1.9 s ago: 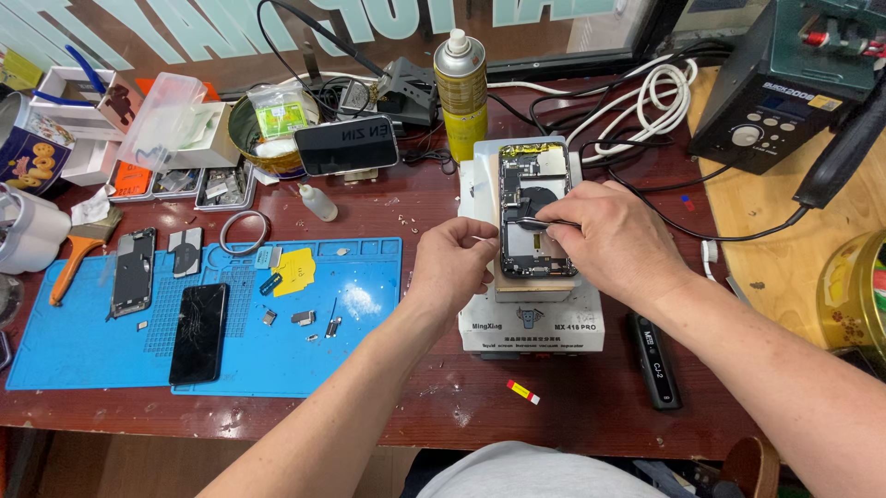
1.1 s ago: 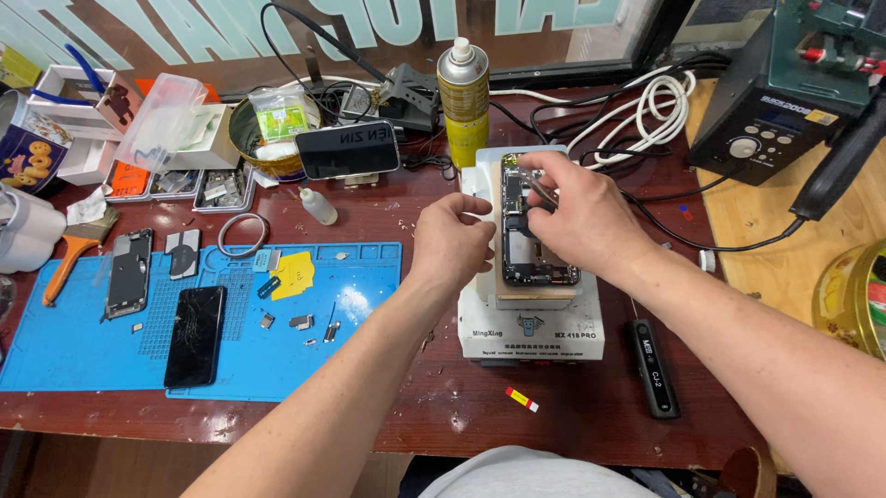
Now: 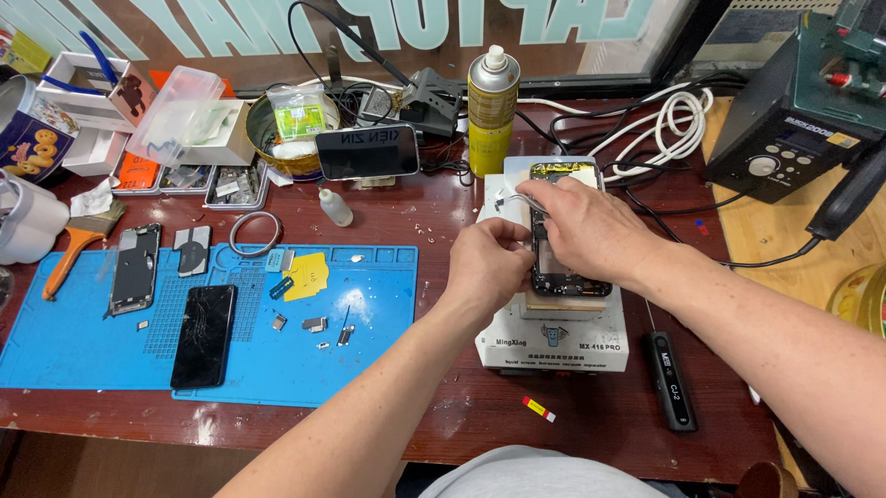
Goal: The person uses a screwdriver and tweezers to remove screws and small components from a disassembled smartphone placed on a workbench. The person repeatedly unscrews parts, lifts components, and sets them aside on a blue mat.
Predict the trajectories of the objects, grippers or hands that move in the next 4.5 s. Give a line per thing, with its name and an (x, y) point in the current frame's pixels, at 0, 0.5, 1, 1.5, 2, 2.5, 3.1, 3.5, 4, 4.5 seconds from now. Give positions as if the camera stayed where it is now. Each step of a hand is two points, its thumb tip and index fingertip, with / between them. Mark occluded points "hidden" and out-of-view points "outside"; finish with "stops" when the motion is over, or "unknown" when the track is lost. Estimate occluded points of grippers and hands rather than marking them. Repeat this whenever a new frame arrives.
curved metal tweezers: (530, 203) (569, 226) (567, 234) (569, 234) (568, 235) (567, 234) (569, 236) (567, 236) (565, 224) (561, 229)
left hand: (528, 256)/(527, 242) (527, 257)/(526, 241) (526, 256)/(527, 241) (528, 257)/(528, 240) (527, 258)/(528, 241) (528, 256)/(529, 242) (528, 256)/(529, 242) (526, 255)/(529, 242) (512, 241)/(512, 227) (523, 228)/(515, 217)
right hand: (555, 217)/(527, 185) (576, 237)/(559, 220) (580, 241)/(564, 229) (578, 242)/(563, 231) (578, 241)/(564, 232) (580, 239)/(564, 231) (583, 243)/(566, 233) (580, 242)/(565, 233) (584, 232)/(566, 221) (574, 236)/(558, 223)

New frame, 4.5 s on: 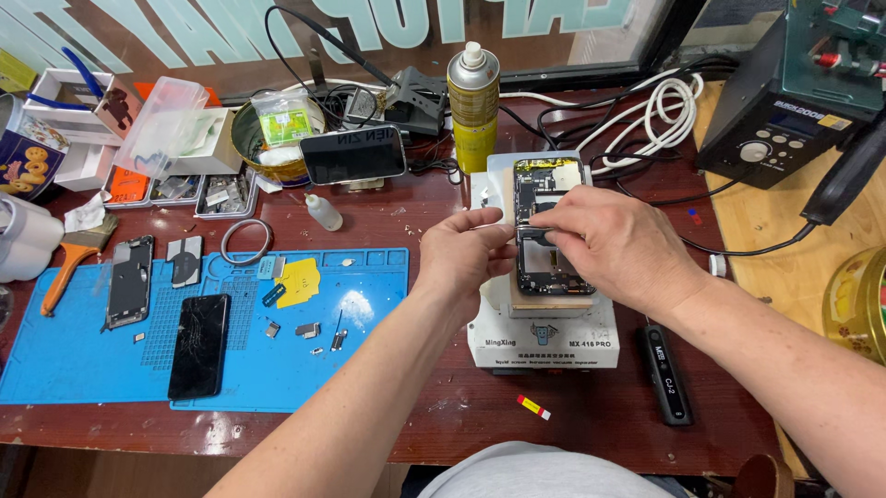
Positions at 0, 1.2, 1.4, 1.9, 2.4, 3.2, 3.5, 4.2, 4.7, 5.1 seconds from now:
curved metal tweezers: (543, 228) (554, 226) (552, 234) (558, 229) (552, 222) (549, 230) (547, 228) (556, 216) (558, 219) (565, 208)
left hand: (507, 228)/(500, 216) (506, 232)/(494, 217) (510, 231)/(495, 216) (510, 228)/(491, 217) (513, 224)/(500, 214) (504, 227)/(501, 211) (504, 227)/(501, 209) (525, 246)/(529, 226) (530, 246)/(531, 232) (514, 240)/(505, 223)
right hand: (557, 234)/(540, 222) (565, 234)/(552, 223) (562, 245)/(552, 234) (567, 234)/(557, 226) (562, 230)/(553, 217) (563, 231)/(555, 226) (566, 230)/(556, 224) (573, 219)/(564, 214) (570, 225)/(565, 218) (560, 223)/(560, 208)

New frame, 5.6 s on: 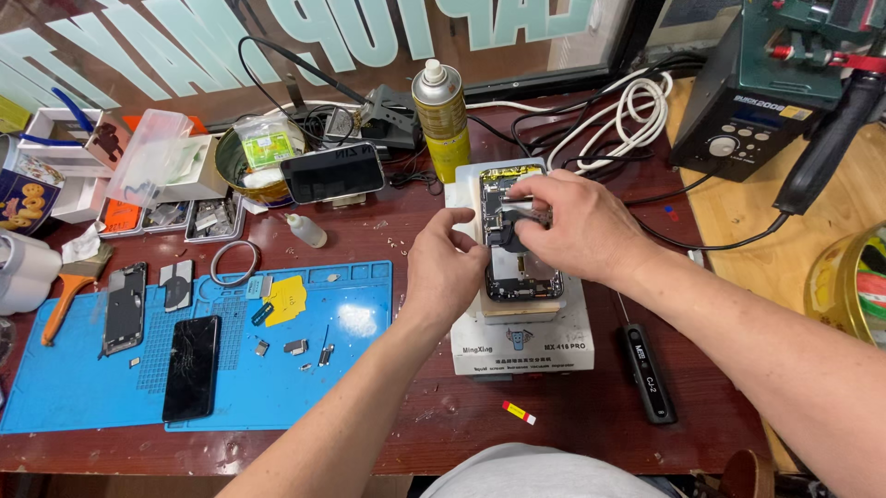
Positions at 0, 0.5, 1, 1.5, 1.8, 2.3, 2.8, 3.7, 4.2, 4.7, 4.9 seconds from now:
curved metal tweezers: (525, 210) (487, 225) (483, 227) (504, 227) (514, 220) (518, 226) (496, 231) (399, 244) (413, 215) (501, 219) (522, 209)
opened smartphone chassis: (519, 232) (519, 232) (519, 232) (519, 232) (519, 232) (512, 241) (505, 246) (410, 260) stops
left hand: (478, 252)/(469, 216) (479, 265)/(475, 228) (479, 266)/(472, 226) (482, 265)/(473, 227) (482, 266)/(473, 227) (485, 260)/(494, 246) (480, 266)/(469, 229) (383, 261)/(396, 261) (333, 284)/(334, 281) (342, 279)/(348, 272) (334, 272)/(335, 264)
right hand: (526, 228)/(520, 202) (498, 232)/(478, 196) (501, 229)/(468, 191) (499, 240)/(499, 230) (505, 238)/(505, 228) (511, 237)/(507, 230) (507, 247)/(508, 242) (385, 261)/(393, 235) (390, 231)/(403, 216) (477, 229)/(485, 218) (504, 218)/(508, 199)

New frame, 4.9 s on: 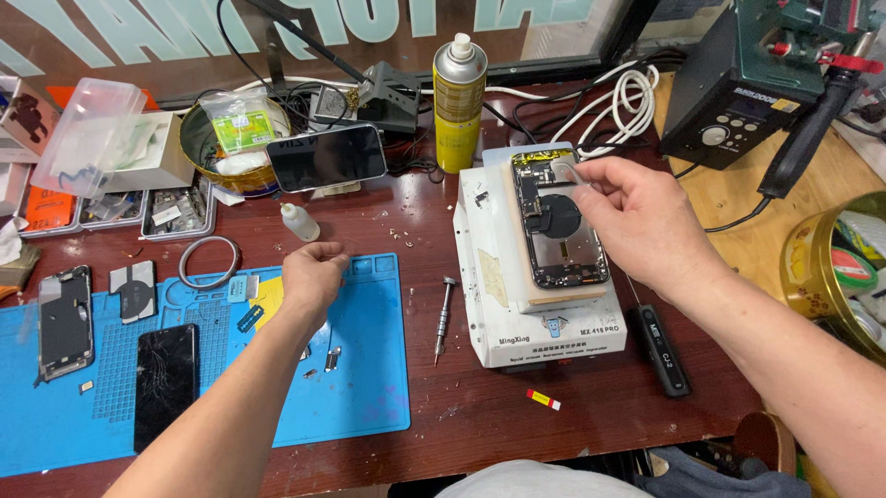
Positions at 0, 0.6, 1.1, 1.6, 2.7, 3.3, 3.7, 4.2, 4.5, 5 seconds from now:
curved metal tweezers: (587, 184) (584, 208) (594, 209) (584, 204) (597, 201) (586, 207) (595, 210) (594, 214) (609, 214) (617, 222)
opened smartphone chassis: (558, 217) (604, 221) (618, 220) (619, 217) (590, 214) (589, 215) (586, 213) (577, 214) stops
left hand: (345, 257)/(343, 249) (526, 245)/(513, 199) (528, 251)/(534, 208) (548, 234)/(543, 225) (533, 215)/(526, 220) (538, 215)/(532, 220) (529, 223)/(532, 215) (532, 220)/(526, 215) (525, 228)/(531, 213) (528, 245)/(533, 236)
right hand: (571, 192)/(568, 174) (575, 215)/(571, 202) (587, 216)/(577, 205) (578, 210)/(570, 203) (591, 209)/(584, 198) (578, 213)/(567, 203) (585, 217)/(579, 208) (588, 223)/(581, 214) (597, 222)/(586, 210) (595, 231)/(585, 218)

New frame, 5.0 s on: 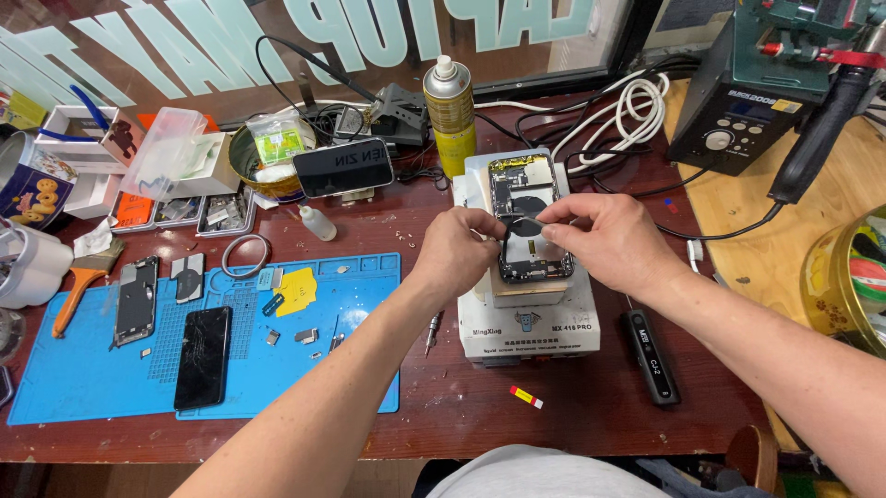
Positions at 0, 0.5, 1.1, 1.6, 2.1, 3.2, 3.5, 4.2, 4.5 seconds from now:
curved metal tweezers: (556, 224) (613, 179) (614, 257) (649, 276) stops
flat metal pry blade: hidden hidden hidden hidden hidden (637, 129) (573, 139) (551, 206) (542, 213)
left hand: (494, 248)/(501, 240) (494, 247)/(501, 239) (501, 249)/(504, 229) (418, 298)/(414, 293) (424, 317)/(424, 308) (541, 182)/(536, 177) (560, 192)/(564, 208) (512, 276)/(480, 221) (507, 248)/(499, 236)
right hand: (549, 233)/(543, 222) (625, 198)/(620, 187) (615, 269)/(619, 263) (679, 259)/(683, 261) (624, 309)/(644, 285) (646, 126)/(652, 118) (578, 141)/(580, 137) (547, 211)/(544, 214) (536, 218)/(538, 223)

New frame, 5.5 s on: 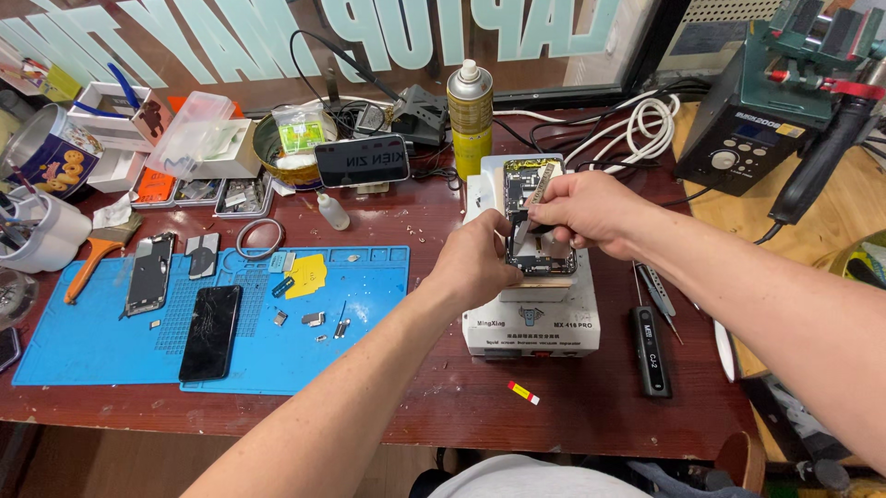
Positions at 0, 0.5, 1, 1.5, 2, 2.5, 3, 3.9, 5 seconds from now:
flat metal pry blade: (533, 208) (532, 210) (529, 210) (532, 210) (531, 212) (534, 214) (537, 212) (564, 210) (573, 206)
right hand: (531, 212)/(536, 218) (529, 215)/(532, 218) (527, 215)/(532, 217) (525, 216)/(534, 220) (524, 217)/(532, 222) (528, 219)/(534, 224) (532, 218)/(537, 223) (559, 217)/(565, 220) (566, 214)/(567, 214)

